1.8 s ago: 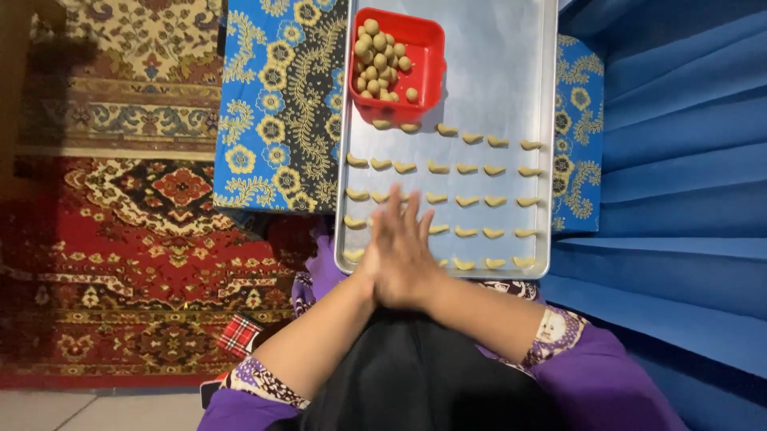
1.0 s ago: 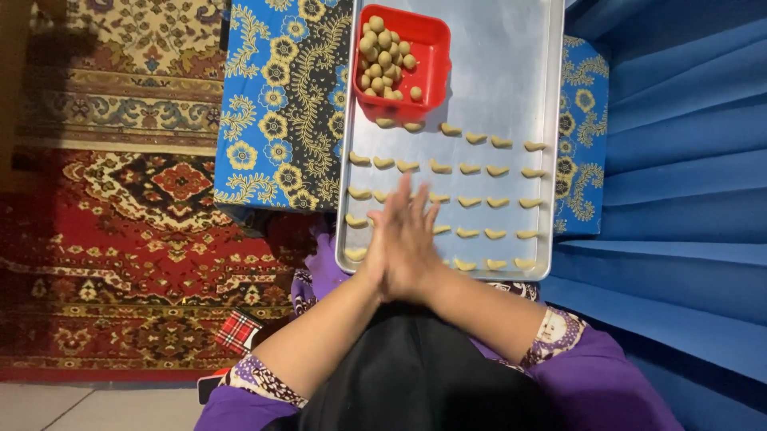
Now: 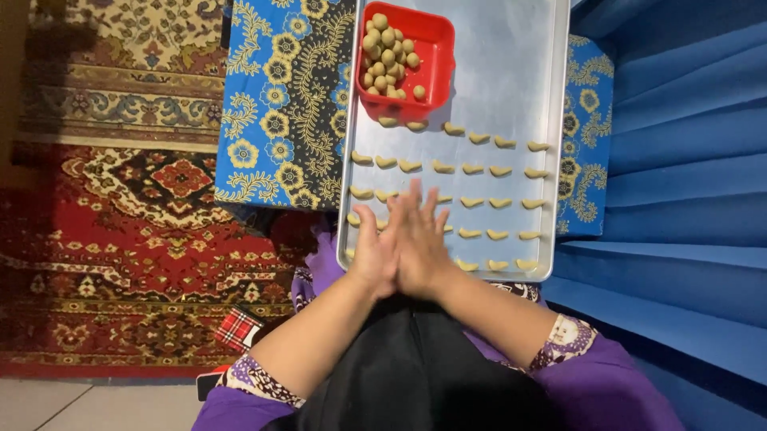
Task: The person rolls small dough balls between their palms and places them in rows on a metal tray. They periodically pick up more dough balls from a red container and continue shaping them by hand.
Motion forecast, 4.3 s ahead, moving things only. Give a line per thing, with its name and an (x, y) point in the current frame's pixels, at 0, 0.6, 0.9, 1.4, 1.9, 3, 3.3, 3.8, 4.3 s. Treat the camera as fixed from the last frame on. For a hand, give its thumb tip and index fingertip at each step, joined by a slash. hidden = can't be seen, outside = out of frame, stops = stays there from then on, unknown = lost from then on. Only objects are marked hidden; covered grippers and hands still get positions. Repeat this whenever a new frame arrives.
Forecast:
red container of dough balls: (405, 62) (405, 62) (405, 62) (405, 62) (405, 62) (405, 62) (406, 61) (438, 53) (447, 52)
crescent dough piece: hidden hidden hidden (399, 240) (403, 243) (367, 133) stops
left hand: (355, 199)/(413, 187) (357, 201)/(415, 181) (356, 208)/(408, 187) (341, 206)/(406, 194) (386, 201)/(397, 189) (372, 198)/(364, 198) (377, 203)/(374, 200) (380, 205)/(381, 201) (383, 208)/(389, 204)
right hand: (372, 264)/(397, 195) (365, 279)/(392, 202) (371, 249)/(413, 180) (404, 255)/(410, 223) (404, 246)/(400, 237) (369, 140)/(369, 124) (415, 119)/(420, 102) (458, 103)/(456, 101) (431, 129)/(433, 122)

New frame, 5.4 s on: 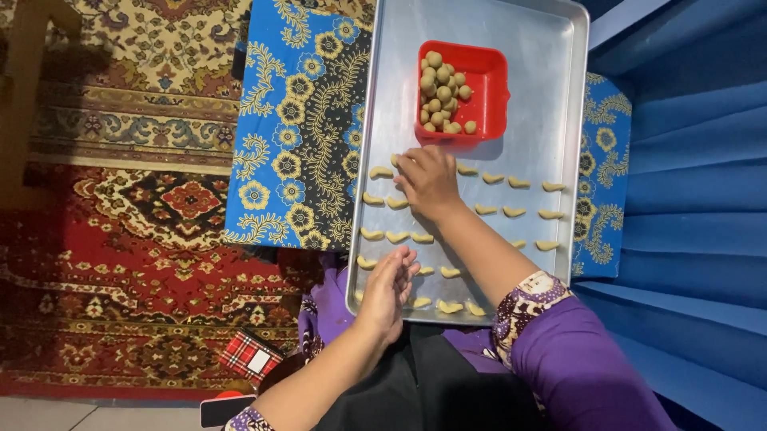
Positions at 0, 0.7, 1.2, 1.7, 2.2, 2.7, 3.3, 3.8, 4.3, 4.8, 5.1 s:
right hand: (396, 177)/(399, 158) (389, 179)/(393, 163) (379, 169)/(376, 169) (379, 174)/(389, 170) (387, 169)/(390, 162) (418, 163)/(418, 151) (407, 174)/(409, 159) (435, 175)/(436, 165) (456, 178)/(457, 154) (414, 220)/(421, 201) (422, 215)/(426, 207)

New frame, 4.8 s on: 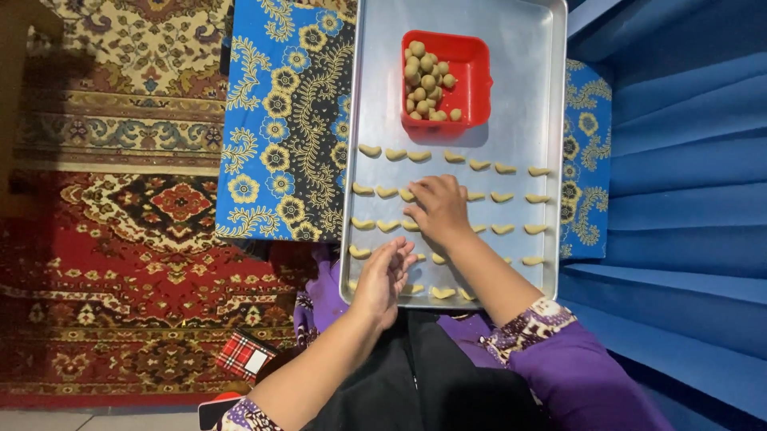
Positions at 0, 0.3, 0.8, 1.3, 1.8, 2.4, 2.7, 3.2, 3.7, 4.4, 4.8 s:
right hand: (405, 210)/(412, 190) (413, 205)/(416, 197) (424, 169)/(427, 152) (422, 167)/(423, 154) (385, 204)/(392, 186) (388, 207)/(393, 192) (370, 205)/(375, 184) (361, 200)/(362, 187) (465, 190)/(467, 181) (444, 164)/(447, 158) (443, 166)/(446, 155)

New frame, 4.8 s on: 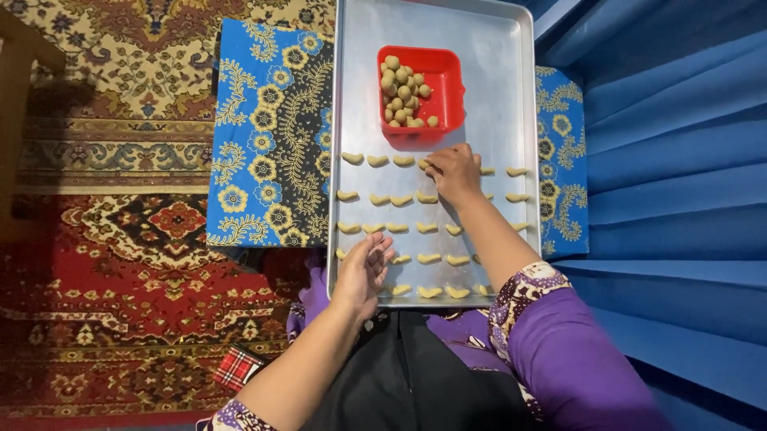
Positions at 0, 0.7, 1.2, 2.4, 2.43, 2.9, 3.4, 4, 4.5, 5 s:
right hand: (426, 170)/(428, 160) (426, 204)/(429, 196) (445, 175)/(447, 167) (423, 240)/(433, 222) (420, 242)/(430, 223) (423, 238)/(428, 226) (427, 247)/(435, 229) (427, 270)/(433, 257) (430, 281)/(435, 267) (431, 296)/(430, 292)

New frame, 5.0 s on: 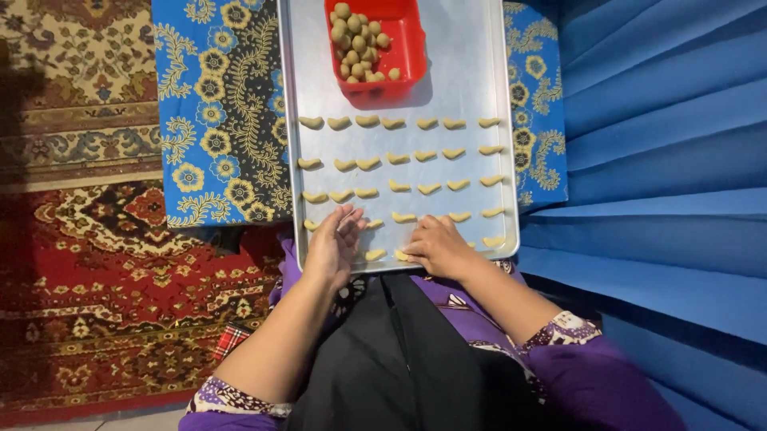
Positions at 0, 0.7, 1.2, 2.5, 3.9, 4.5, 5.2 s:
red container of dough balls: (376, 43) (376, 43) (376, 43) (371, 36) (342, 27) stops
crescent dough piece: (368, 164) (368, 164) (368, 164) (368, 164) (361, 156) (313, 133) (240, 98)
crescent dough piece: (345, 165) (345, 165) (345, 165) (345, 165) (345, 165) (341, 161) (220, 84)
crescent dough piece: (427, 123) (427, 123) (423, 122) (274, 131) stops
left hand: (338, 209)/(349, 206) (331, 222)/(330, 210) (307, 213)/(307, 201) (301, 185)/(306, 176) (317, 168)/(310, 159) (317, 166)/(309, 150) (313, 195)/(287, 177)
right hand: (407, 259)/(406, 255) (432, 144)/(434, 132) (418, 135)/(419, 128) (402, 63)/(413, 72) (363, 173)/(365, 158) (346, 172)/(352, 159) (509, 174)/(514, 177)

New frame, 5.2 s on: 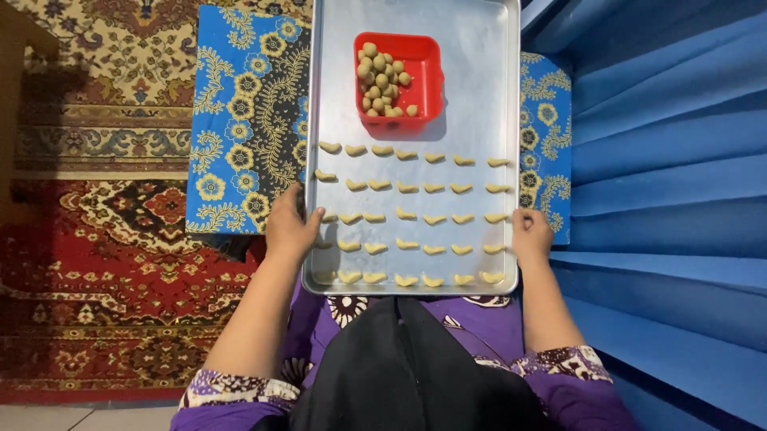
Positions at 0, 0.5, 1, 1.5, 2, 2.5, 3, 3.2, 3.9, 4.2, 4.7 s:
metal baking tray: (413, 138) (403, 141) (327, 134) (322, 129) (327, 135) (325, 142) (314, 127) (311, 126) (378, 128) (398, 131) (395, 135)
left hand: (324, 213)/(302, 194) (300, 249)/(281, 245) (348, 251)/(331, 227) (384, 245)/(379, 231) (390, 218)/(400, 228) (330, 234)/(329, 239) (361, 246)/(357, 250) (368, 242)/(363, 246) (327, 220)/(325, 218) (314, 223)/(294, 202) (310, 268)/(291, 237)
right hand: (515, 211)/(520, 214) (493, 221)/(494, 229) (366, 249)/(368, 250) (447, 178)/(448, 184) (484, 152)/(493, 155) (450, 244)/(455, 248) (480, 190)/(486, 195) (490, 148)/(507, 154) (468, 246)/(474, 246) (416, 294)/(417, 299) (480, 228)/(495, 208)

